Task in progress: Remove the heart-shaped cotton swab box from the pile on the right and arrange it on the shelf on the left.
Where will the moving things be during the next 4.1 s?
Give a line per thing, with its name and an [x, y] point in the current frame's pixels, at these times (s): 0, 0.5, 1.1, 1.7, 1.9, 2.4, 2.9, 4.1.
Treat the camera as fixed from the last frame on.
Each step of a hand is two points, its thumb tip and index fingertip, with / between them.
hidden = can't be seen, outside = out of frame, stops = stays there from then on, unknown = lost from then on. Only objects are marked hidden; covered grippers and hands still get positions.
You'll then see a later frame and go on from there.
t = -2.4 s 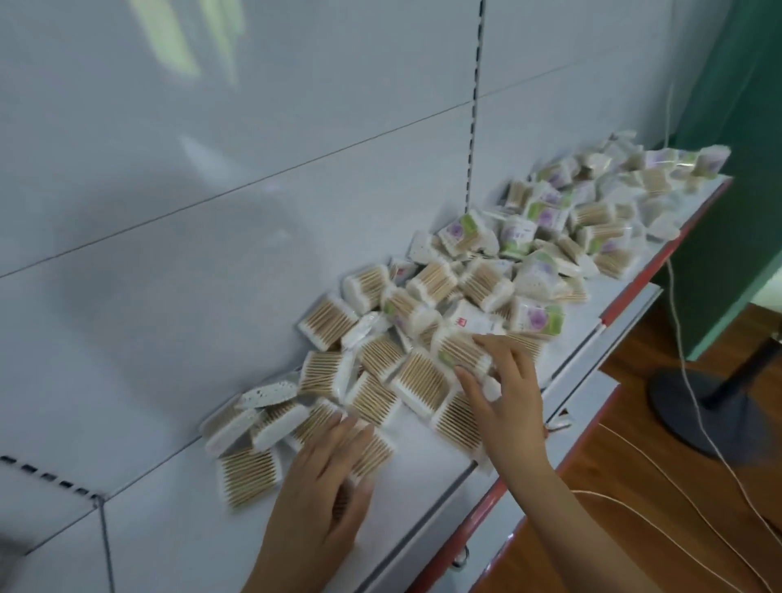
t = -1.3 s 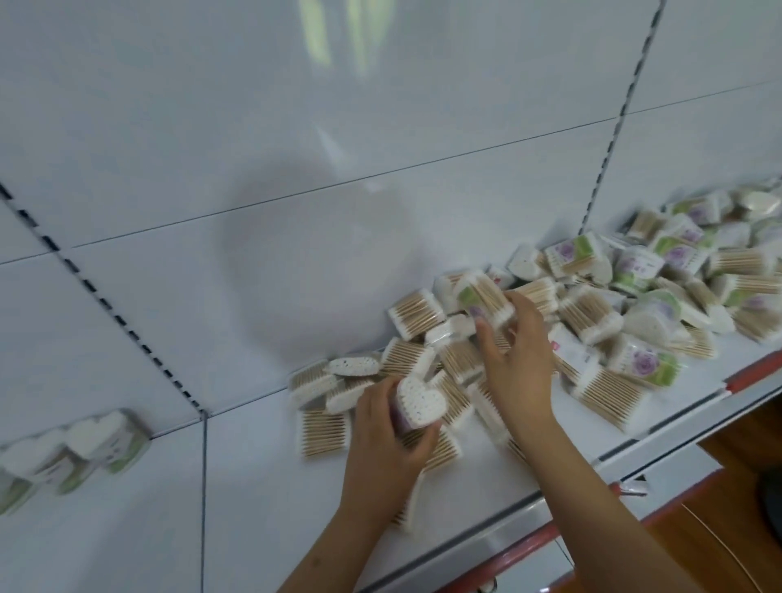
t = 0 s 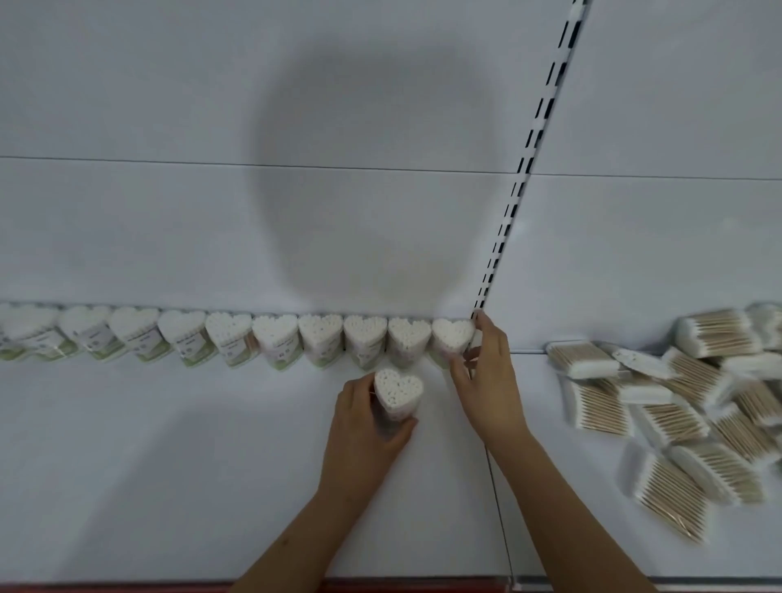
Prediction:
heart-shaped cotton swab box: [397, 395] [399, 394] [28, 456] outside outside outside outside outside
left hand: [415, 421]/[383, 377] [415, 423]/[385, 374] [93, 461]/[26, 429] [11, 367]/outside [29, 362]/outside [24, 358]/outside [8, 401]/outside [766, 486]/[737, 431]
right hand: [456, 355]/[479, 313] [401, 407]/[407, 373] [154, 483]/[160, 431] [85, 469]/[95, 416] [87, 470]/[95, 413] [83, 467]/[91, 411] [76, 445]/[94, 403] outside

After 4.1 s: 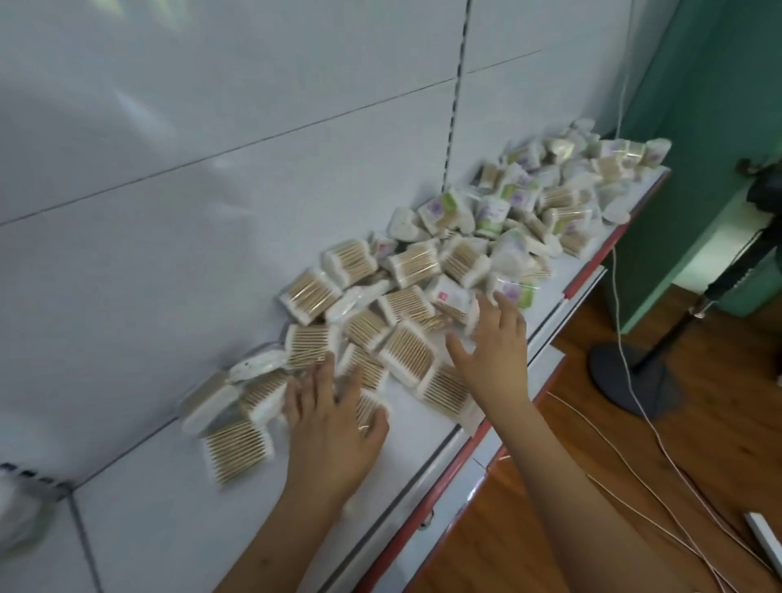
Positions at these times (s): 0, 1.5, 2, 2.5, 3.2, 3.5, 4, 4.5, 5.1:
heart-shaped cotton swab box: [511, 291] [362, 360] [326, 362] outside outside hidden hidden hidden hidden
heart-shaped cotton swab box: [511, 253] [514, 245] [501, 238] [96, 492] outside stops
left hand: [378, 412]/[357, 371] [396, 370]/[367, 333] [349, 371]/[324, 336] outside outside unknown
right hand: [450, 332]/[482, 296] [498, 245]/[523, 248] [494, 232]/[503, 217] [32, 552]/[29, 453] unknown

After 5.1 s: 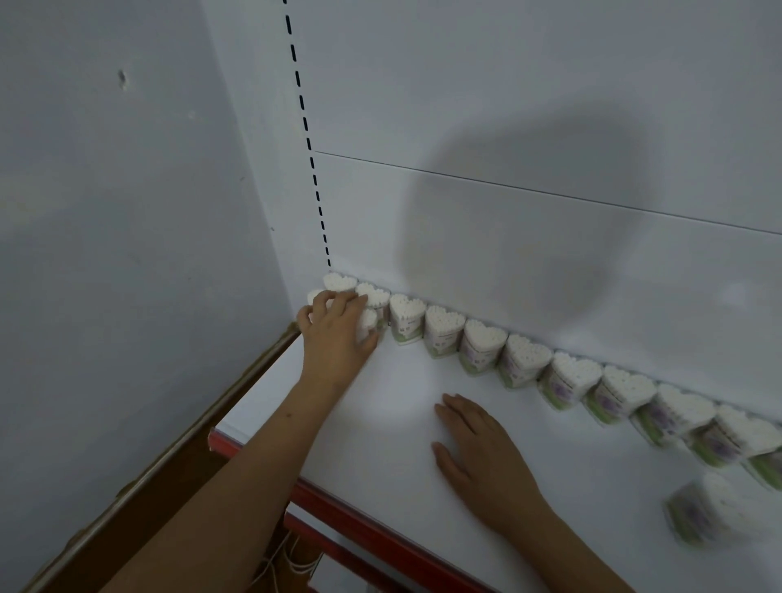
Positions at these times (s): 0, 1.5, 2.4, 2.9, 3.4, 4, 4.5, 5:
heart-shaped cotton swab box: [709, 512] [573, 459] [396, 340] stops
left hand: [375, 332]/[360, 304] [584, 497]/[568, 430] [407, 356]/[382, 335] [411, 349]/[381, 335] [330, 316]/[314, 293] [346, 326]/[332, 296] outside outside
right hand: [438, 444]/[439, 407] [556, 471]/[593, 420] [427, 435]/[440, 405] [428, 435]/[440, 406] [430, 436]/[442, 408] [437, 427]/[441, 396] outside outside

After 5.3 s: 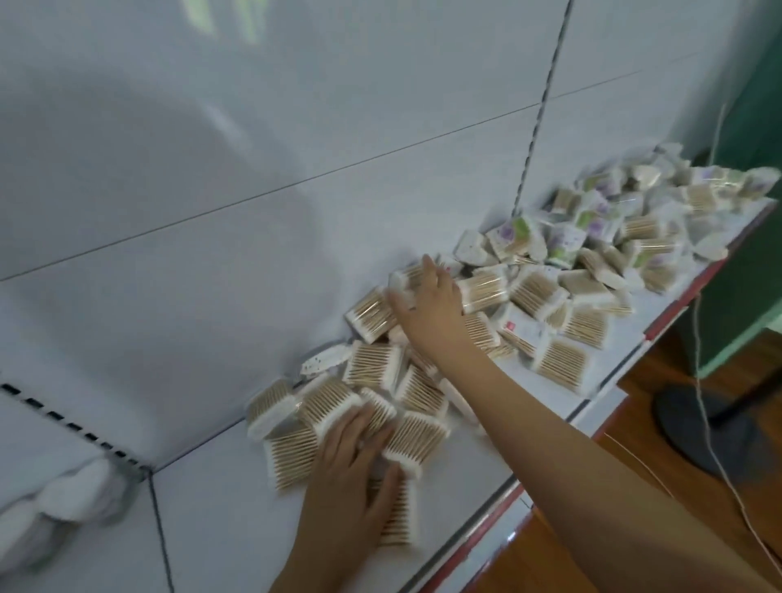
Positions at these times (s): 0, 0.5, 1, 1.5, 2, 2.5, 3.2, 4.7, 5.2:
heart-shaped cotton swab box: [409, 280] [406, 285] [407, 286] [353, 346] [246, 483] outside outside hidden hidden
heart-shaped cotton swab box: [373, 315] [373, 315] [373, 315] [362, 318] [351, 320] [126, 530] outside outside outside
left hand: [397, 460]/[395, 416] [391, 409]/[391, 386] [367, 371]/[368, 348] [379, 374]/[322, 322] [293, 479]/[239, 444] outside outside outside outside
right hand: [384, 291]/[428, 258] [390, 286]/[412, 271] [381, 297]/[407, 275] [340, 327]/[344, 344] [336, 341]/[373, 288] [93, 531]/[104, 524] outside outside outside

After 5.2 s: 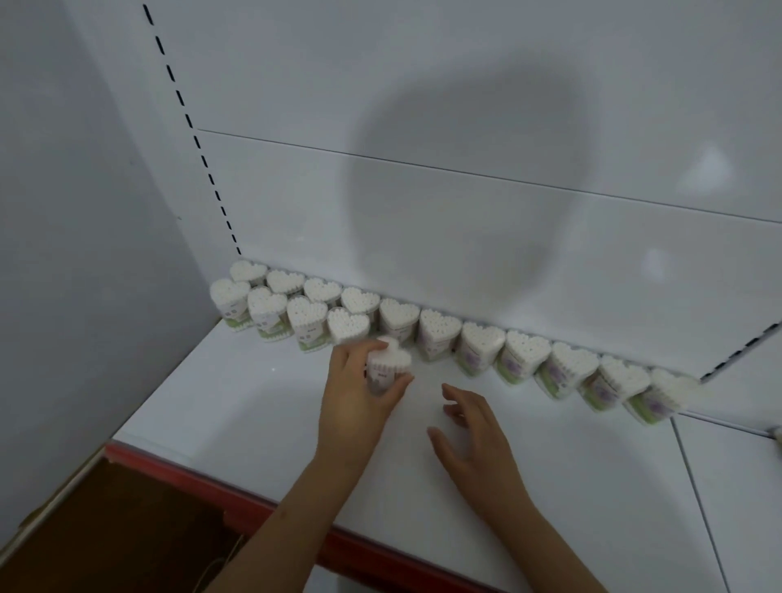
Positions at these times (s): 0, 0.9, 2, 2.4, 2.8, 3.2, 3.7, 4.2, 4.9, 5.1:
heart-shaped cotton swab box: [387, 366] [391, 344] hidden hidden hidden hidden hidden hidden [391, 347] [391, 347]
heart-shaped cotton swab box: outside outside outside outside outside outside outside outside [588, 488] [519, 473]
heart-shaped cotton swab box: outside outside outside outside outside outside outside outside [724, 508] [665, 500]
left hand: [409, 375]/[387, 344] [396, 361]/[382, 333] outside outside outside outside outside outside [592, 487]/[572, 461] [540, 479]/[508, 438]
right hand: [429, 431]/[441, 387] [435, 431]/[432, 409] outside outside outside outside outside outside [626, 544]/[640, 436] [524, 509]/[519, 455]

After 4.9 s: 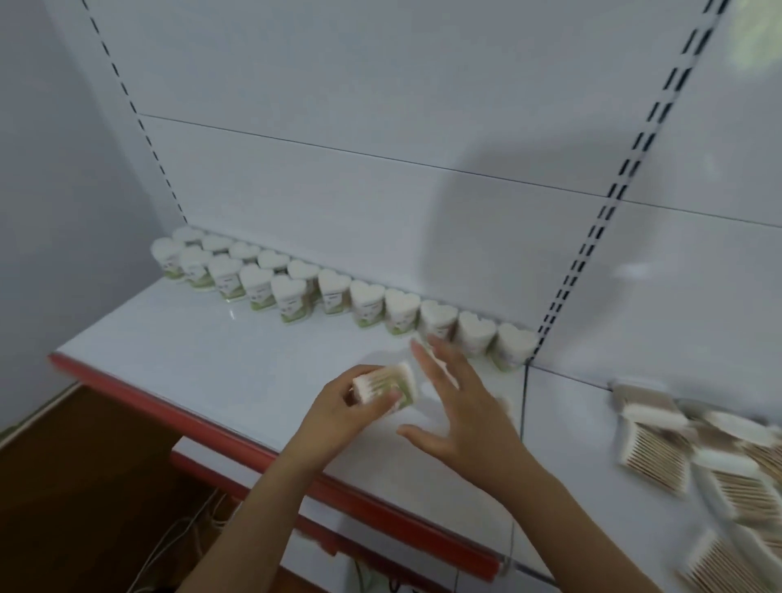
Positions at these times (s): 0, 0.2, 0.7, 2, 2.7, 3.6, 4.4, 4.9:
heart-shaped cotton swab box: [385, 388] [332, 374] [297, 315] [303, 297] [303, 297] [303, 297] [303, 297] hidden
heart-shaped cotton swab box: [531, 432] [491, 427] [491, 427] hidden [390, 383] [357, 320] [353, 316] hidden
left hand: [396, 392]/[391, 376] [359, 385]/[342, 355] [320, 332]/[296, 292] [378, 401]/[385, 383] [393, 402]/[385, 352] [360, 331]/[346, 303] [354, 344]/[346, 297] [642, 510]/[666, 477]
right hand: [399, 425]/[415, 343] [347, 409]/[355, 372] [322, 386]/[340, 355] [425, 400]/[452, 359] [402, 381]/[402, 369] [406, 406]/[432, 373] [400, 403]/[428, 365] [752, 438]/outside

